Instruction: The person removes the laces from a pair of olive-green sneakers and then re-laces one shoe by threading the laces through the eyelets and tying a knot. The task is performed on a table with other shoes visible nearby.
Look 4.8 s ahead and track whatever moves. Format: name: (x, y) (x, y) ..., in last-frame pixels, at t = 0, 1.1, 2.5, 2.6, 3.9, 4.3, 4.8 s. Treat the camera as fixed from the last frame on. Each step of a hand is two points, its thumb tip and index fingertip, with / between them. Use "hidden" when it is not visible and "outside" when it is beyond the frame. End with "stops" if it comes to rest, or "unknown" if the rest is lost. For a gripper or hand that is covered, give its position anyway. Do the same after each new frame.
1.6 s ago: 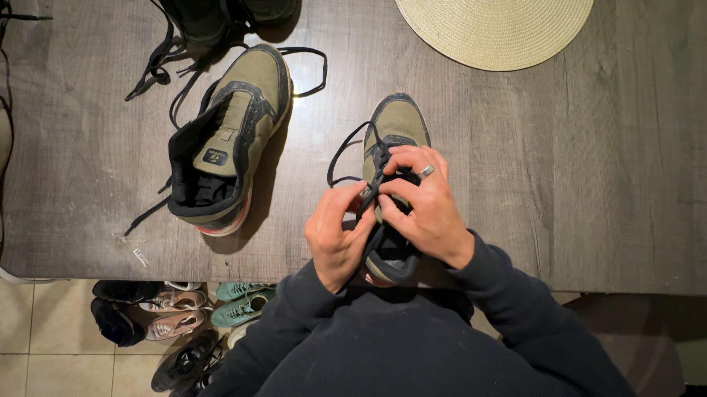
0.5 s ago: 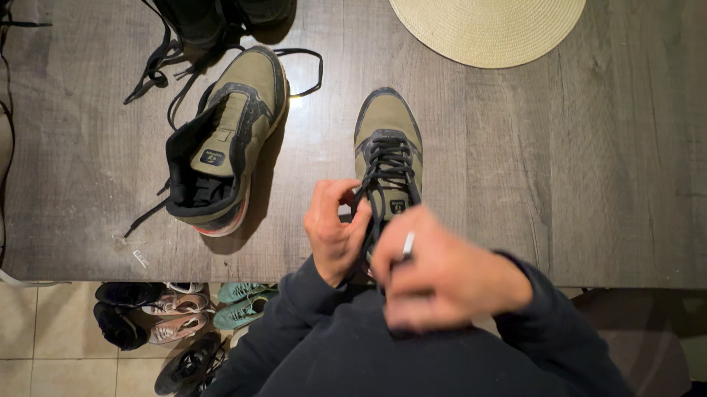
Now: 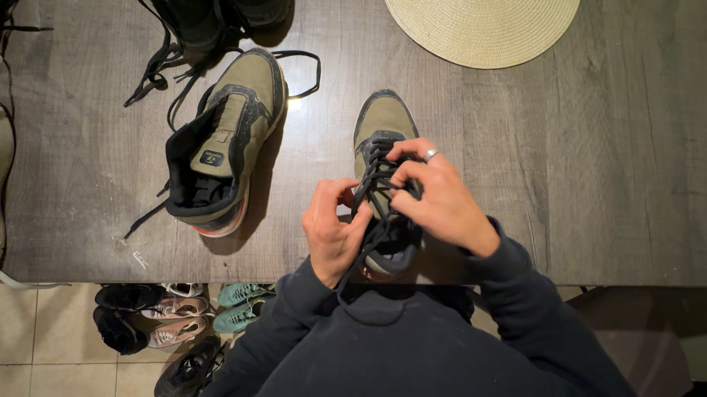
black shoelace: (380, 179) (394, 176) (401, 165) (392, 168) (383, 179) stops
left hand: (366, 199)/(354, 182) (339, 153)/(341, 141) (393, 212)/(386, 185) (375, 209)/(368, 179) (367, 221)/(359, 218) (370, 224)/(359, 223) (373, 228)/(360, 226)
right hand: (397, 198)/(402, 193) (507, 211)/(495, 228) (429, 194)/(428, 186) (437, 191)/(436, 188) (406, 206)/(412, 197) (419, 223)/(414, 210) (407, 211)/(405, 197)

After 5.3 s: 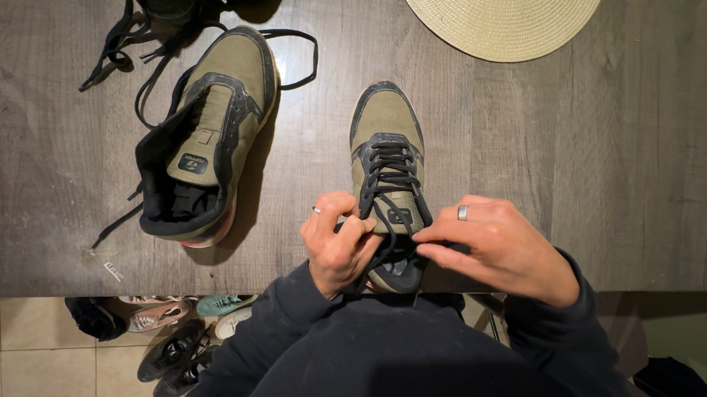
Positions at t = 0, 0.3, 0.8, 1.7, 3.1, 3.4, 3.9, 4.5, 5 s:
black shoelace: (390, 179) (390, 176) (388, 174) (377, 168) (377, 179) (395, 162) (377, 166) (380, 145) (381, 148)
left hand: (378, 226)/(363, 226) (380, 225)/(360, 226) (373, 220)/(369, 217) (376, 224)/(378, 219) (379, 220)/(379, 217) (379, 219)/(380, 218) (378, 221)/(378, 218) (367, 195)/(375, 173) (368, 187)/(367, 176)
right hand: (424, 256)/(421, 240) (423, 258)/(417, 241) (421, 203)/(418, 192) (391, 189)/(388, 177) (398, 175)/(372, 166) (416, 108)/(399, 104) (378, 144)/(370, 143) (390, 196)/(392, 181) (387, 192)/(389, 182)

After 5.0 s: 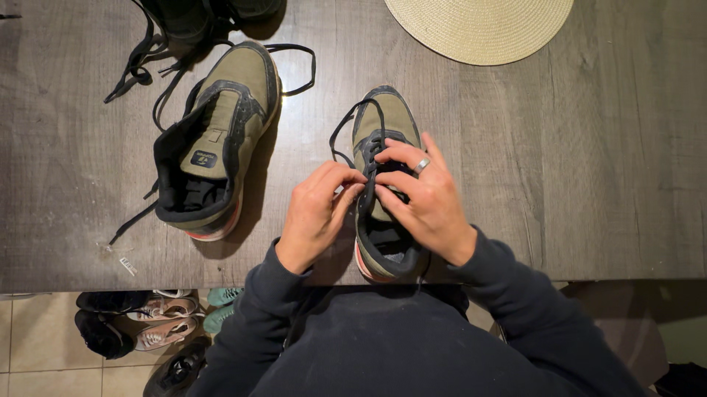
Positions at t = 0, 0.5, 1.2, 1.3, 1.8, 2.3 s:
right hand: (379, 192)/(380, 182) (375, 194)/(377, 188) (378, 206)/(378, 193) stops

